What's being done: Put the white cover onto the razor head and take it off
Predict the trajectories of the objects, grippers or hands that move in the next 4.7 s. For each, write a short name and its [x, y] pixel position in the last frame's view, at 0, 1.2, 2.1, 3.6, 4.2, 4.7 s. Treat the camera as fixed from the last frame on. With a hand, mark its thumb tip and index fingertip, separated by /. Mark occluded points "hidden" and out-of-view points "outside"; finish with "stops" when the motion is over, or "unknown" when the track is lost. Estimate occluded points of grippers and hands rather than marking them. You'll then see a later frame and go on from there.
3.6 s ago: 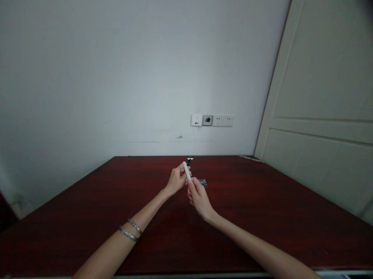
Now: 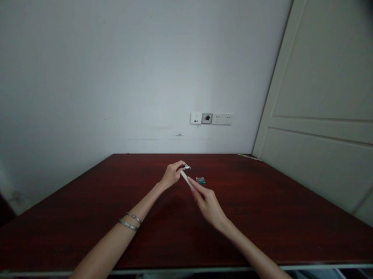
black and silver razor: [182, 168] [183, 177] stops
white toothbrush: [190, 184] [196, 166] [194, 168] [201, 173] [197, 183] [193, 186]
left hand: [183, 168]/[187, 168] [187, 176]/[186, 178] [187, 178]/[184, 179] [188, 179]/[186, 176] stops
right hand: [195, 187]/[190, 175] [196, 167]/[191, 161] [195, 169]/[190, 164] [197, 163]/[196, 171] [193, 174]/[193, 182] [190, 177]/[189, 185]

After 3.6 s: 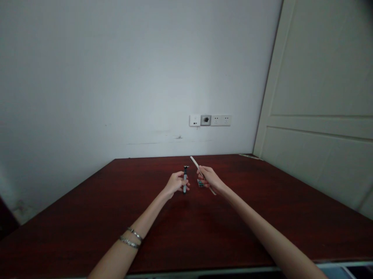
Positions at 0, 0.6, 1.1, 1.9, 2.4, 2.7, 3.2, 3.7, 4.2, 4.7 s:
black and silver razor: [185, 180] [186, 179] [185, 179] [181, 173] [186, 178] [186, 178] [187, 180] [188, 182] [189, 181] [187, 179]
white toothbrush: [202, 174] [198, 184] [195, 187] [204, 196] [205, 199] stops
left hand: [190, 181]/[188, 178] [190, 181]/[189, 178] [190, 180]/[189, 177] [186, 175]/[184, 171] [191, 179]/[189, 175] [190, 180]/[189, 176] [191, 181]/[190, 178] [193, 183]/[192, 180] [192, 183]/[192, 181] [192, 180]/[190, 177]
right hand: [198, 165]/[198, 172] [194, 175]/[194, 184] [192, 178]/[191, 187] [204, 196]/[201, 196] [203, 198]/[199, 198] [203, 197]/[199, 194] [207, 171]/[205, 172] [202, 182]/[201, 183] [203, 181]/[202, 183] [202, 176]/[201, 177]

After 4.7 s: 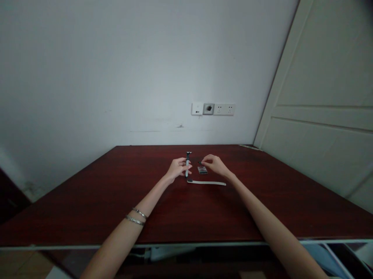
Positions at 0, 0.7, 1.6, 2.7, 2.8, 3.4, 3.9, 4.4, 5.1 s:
black and silver razor: [188, 165] [189, 165] [182, 158] [187, 160] stops
razor blade cartridge: [202, 163] [194, 166] [191, 160] [190, 150] stops
left hand: [193, 166]/[191, 163] [193, 167]/[192, 163] [188, 158]/[185, 156] [193, 167]/[188, 163] [193, 168]/[188, 164] [193, 168]/[188, 165] stops
right hand: [203, 163]/[202, 164] [195, 166]/[193, 167] [197, 165]/[191, 161] [193, 148]/[190, 148] [193, 149]/[190, 149] [193, 150]/[190, 150] stops

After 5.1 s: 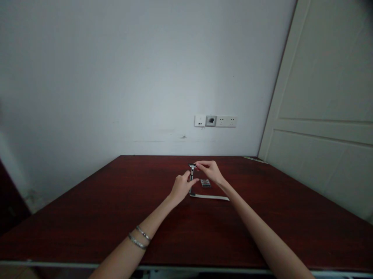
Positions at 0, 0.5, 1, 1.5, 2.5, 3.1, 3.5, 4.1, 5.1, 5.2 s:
razor blade cartridge: [192, 164] [192, 165] [193, 165] [193, 164] [191, 165] [184, 159] [188, 158] [190, 170] [187, 173] [187, 174]
left hand: [198, 180]/[194, 178] [197, 178]/[193, 180] [197, 179]/[193, 181] [198, 179]/[193, 182] [193, 176]/[193, 179] [189, 166]/[191, 169] [193, 165]/[195, 169] [179, 181]/[184, 176] [178, 184]/[182, 179] [179, 184]/[182, 178]
right hand: [196, 164]/[193, 165] [197, 165]/[193, 166] [197, 164]/[194, 166] [197, 164]/[193, 165] [196, 165]/[192, 166] [194, 169]/[196, 176] [191, 176]/[193, 183] [190, 183]/[194, 184] [188, 183]/[192, 185] [189, 179]/[194, 184]

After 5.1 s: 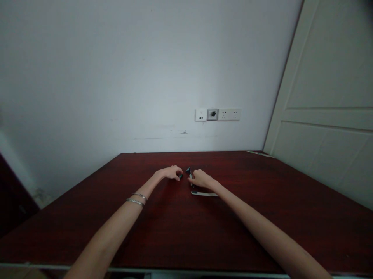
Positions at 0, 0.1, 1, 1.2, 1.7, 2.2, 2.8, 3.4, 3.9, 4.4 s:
razor blade cartridge: [180, 176] [180, 176] [192, 170] [194, 171] [196, 163] [194, 165] [195, 176] [197, 175] [209, 176] [208, 178]
left hand: [179, 181]/[183, 176] [180, 181]/[183, 175] [192, 174]/[197, 166] [193, 175]/[198, 167] [194, 168]/[193, 168] [192, 169]/[193, 172] [192, 177]/[192, 182] [195, 176]/[194, 180] [207, 183]/[205, 172] [208, 184]/[209, 175]
right hand: [189, 179]/[194, 182] [190, 176]/[195, 180] [196, 168]/[195, 171] [196, 169]/[196, 171] [198, 162]/[197, 163] [199, 163]/[197, 162] [199, 173]/[199, 175] [202, 173]/[201, 175] [213, 175]/[212, 177] [211, 177]/[211, 179]

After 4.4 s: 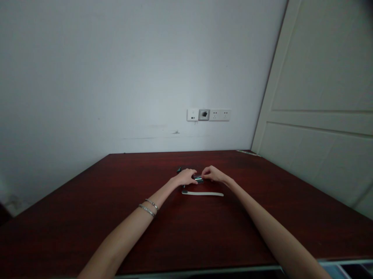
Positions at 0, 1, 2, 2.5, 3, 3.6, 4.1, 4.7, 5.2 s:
black and silver razor: [180, 172] [180, 172] [180, 172] [175, 174] [223, 163] [234, 170] [239, 176] stops
clear plastic cartridge case: [199, 180] [199, 179] [199, 179] [199, 179] [199, 179] [198, 178] [202, 175] [221, 167] [247, 173]
razor blade cartridge: [180, 170] [180, 170] [180, 170] [178, 170] [219, 159] [230, 166] hidden hidden [230, 166]
left hand: [198, 184]/[199, 175] [193, 176]/[194, 169] [170, 172]/[170, 175] [170, 169]/[171, 171] [193, 179]/[192, 171] [200, 183]/[201, 176] [202, 181]/[202, 162] [208, 187]/[205, 169] [210, 196]/[210, 194]
right hand: [202, 177]/[201, 179] [205, 174]/[202, 176] [183, 178]/[185, 179] [180, 178]/[180, 175] [222, 167]/[223, 166] [235, 174]/[235, 172] [214, 177]/[209, 167] [225, 171]/[222, 164] [253, 176]/[250, 170]

